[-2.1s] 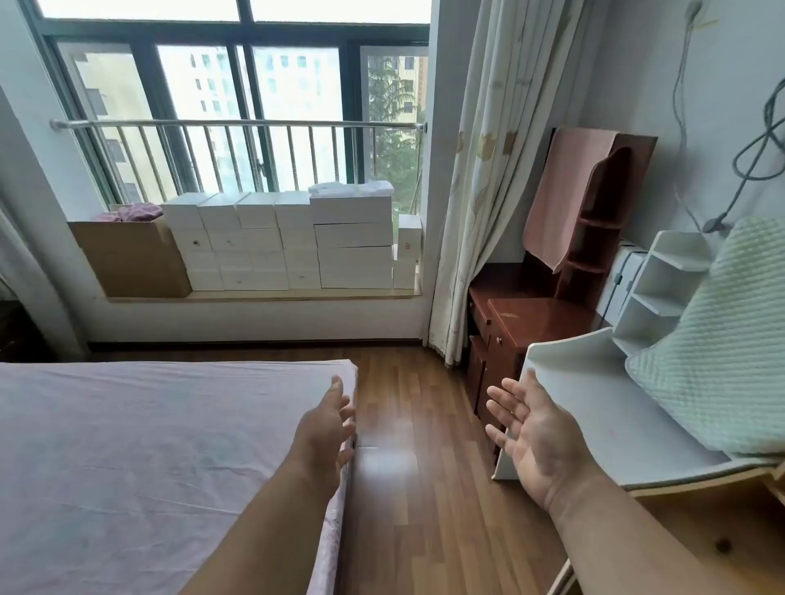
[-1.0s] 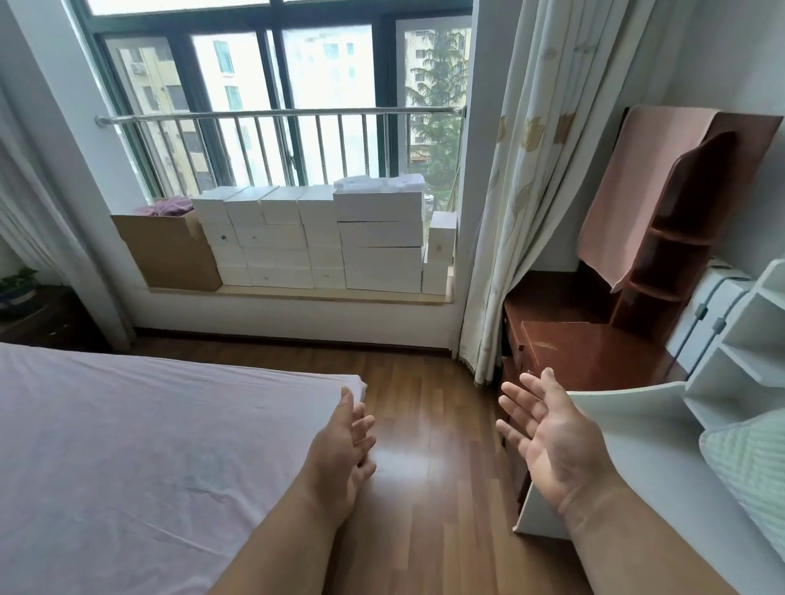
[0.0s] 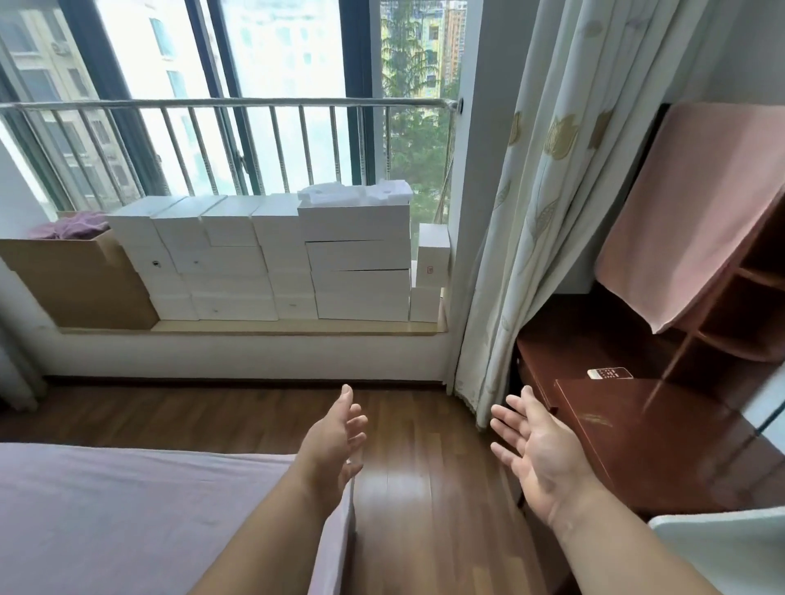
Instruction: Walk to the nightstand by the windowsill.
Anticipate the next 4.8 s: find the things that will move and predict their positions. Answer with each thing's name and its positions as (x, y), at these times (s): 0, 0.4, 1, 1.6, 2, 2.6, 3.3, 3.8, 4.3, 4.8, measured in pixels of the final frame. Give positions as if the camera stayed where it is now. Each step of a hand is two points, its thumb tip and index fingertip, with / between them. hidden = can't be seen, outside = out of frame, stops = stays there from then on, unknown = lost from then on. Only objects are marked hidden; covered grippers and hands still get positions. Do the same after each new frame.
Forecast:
left hand: (350, 388)/(367, 409) (365, 317)/(374, 335) (325, 256)/(329, 274) (270, 236)/(278, 256) (225, 241)/(230, 260) (107, 267)/(114, 283) outside outside outside outside
right hand: (519, 391)/(503, 399) (484, 311)/(475, 324) (412, 240)/(406, 253) (347, 215)/(343, 226) (282, 216)/(279, 227) (165, 230)/(164, 242) (47, 234)/(50, 252) outside outside outside

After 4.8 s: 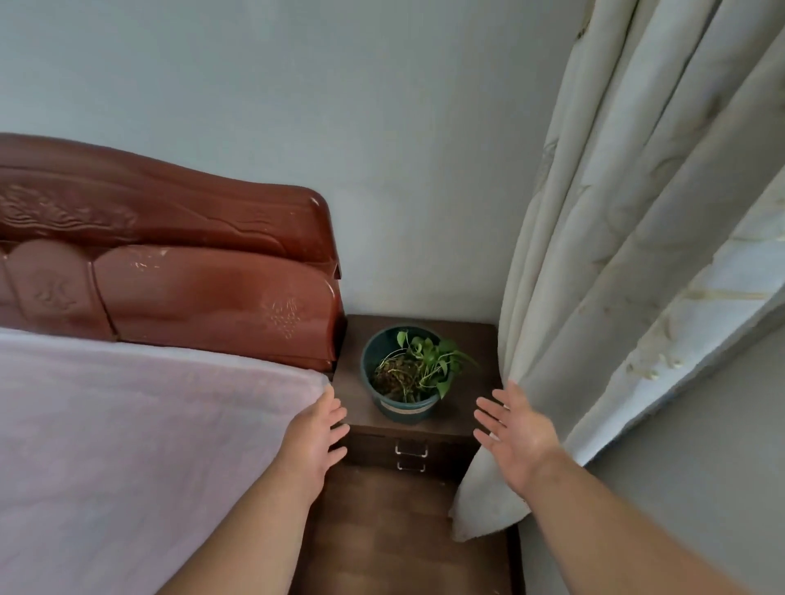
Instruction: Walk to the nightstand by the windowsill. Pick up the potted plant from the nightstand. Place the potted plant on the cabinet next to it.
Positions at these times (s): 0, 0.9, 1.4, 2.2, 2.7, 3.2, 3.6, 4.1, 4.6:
green potted plant: (407, 373) (412, 378) (395, 333) (355, 227) (298, 231) (78, 343) outside hidden hidden
left hand: (333, 386)/(338, 399) (362, 380)/(375, 380) unknown
right hand: (504, 382)/(490, 393) (453, 376)/(435, 377) unknown

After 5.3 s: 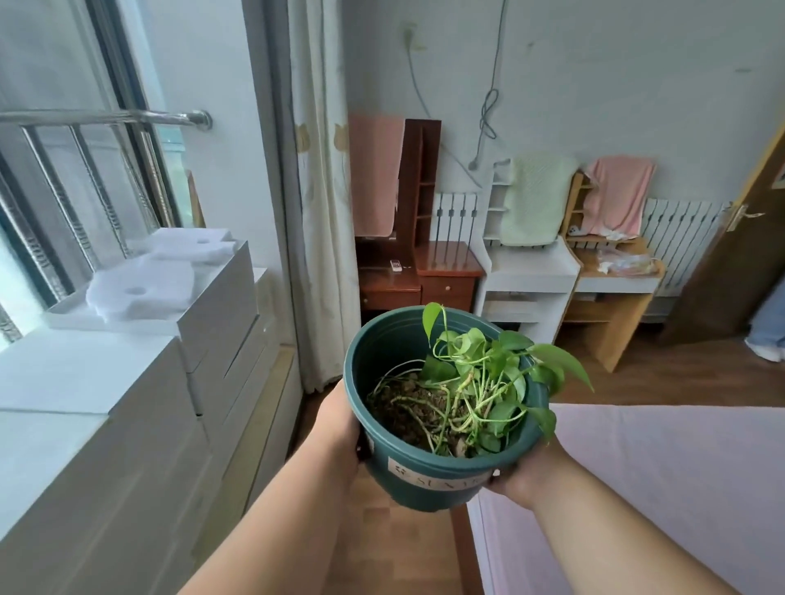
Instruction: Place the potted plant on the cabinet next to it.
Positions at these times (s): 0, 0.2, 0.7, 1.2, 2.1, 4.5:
green potted plant: (443, 404) (413, 369) (409, 303) (404, 260) (434, 228) (454, 244)
left hand: (376, 372)/(389, 387) (353, 333)/(368, 348) (369, 285)/(381, 293) (374, 244)/(381, 251) (413, 216)/(420, 221) (434, 238)/(438, 239)
right hand: (507, 412)/(484, 413) (467, 370)/(447, 377) (448, 299)/(436, 307) (434, 260)/(423, 265) (459, 230)/(449, 233) (474, 251)/(470, 248)

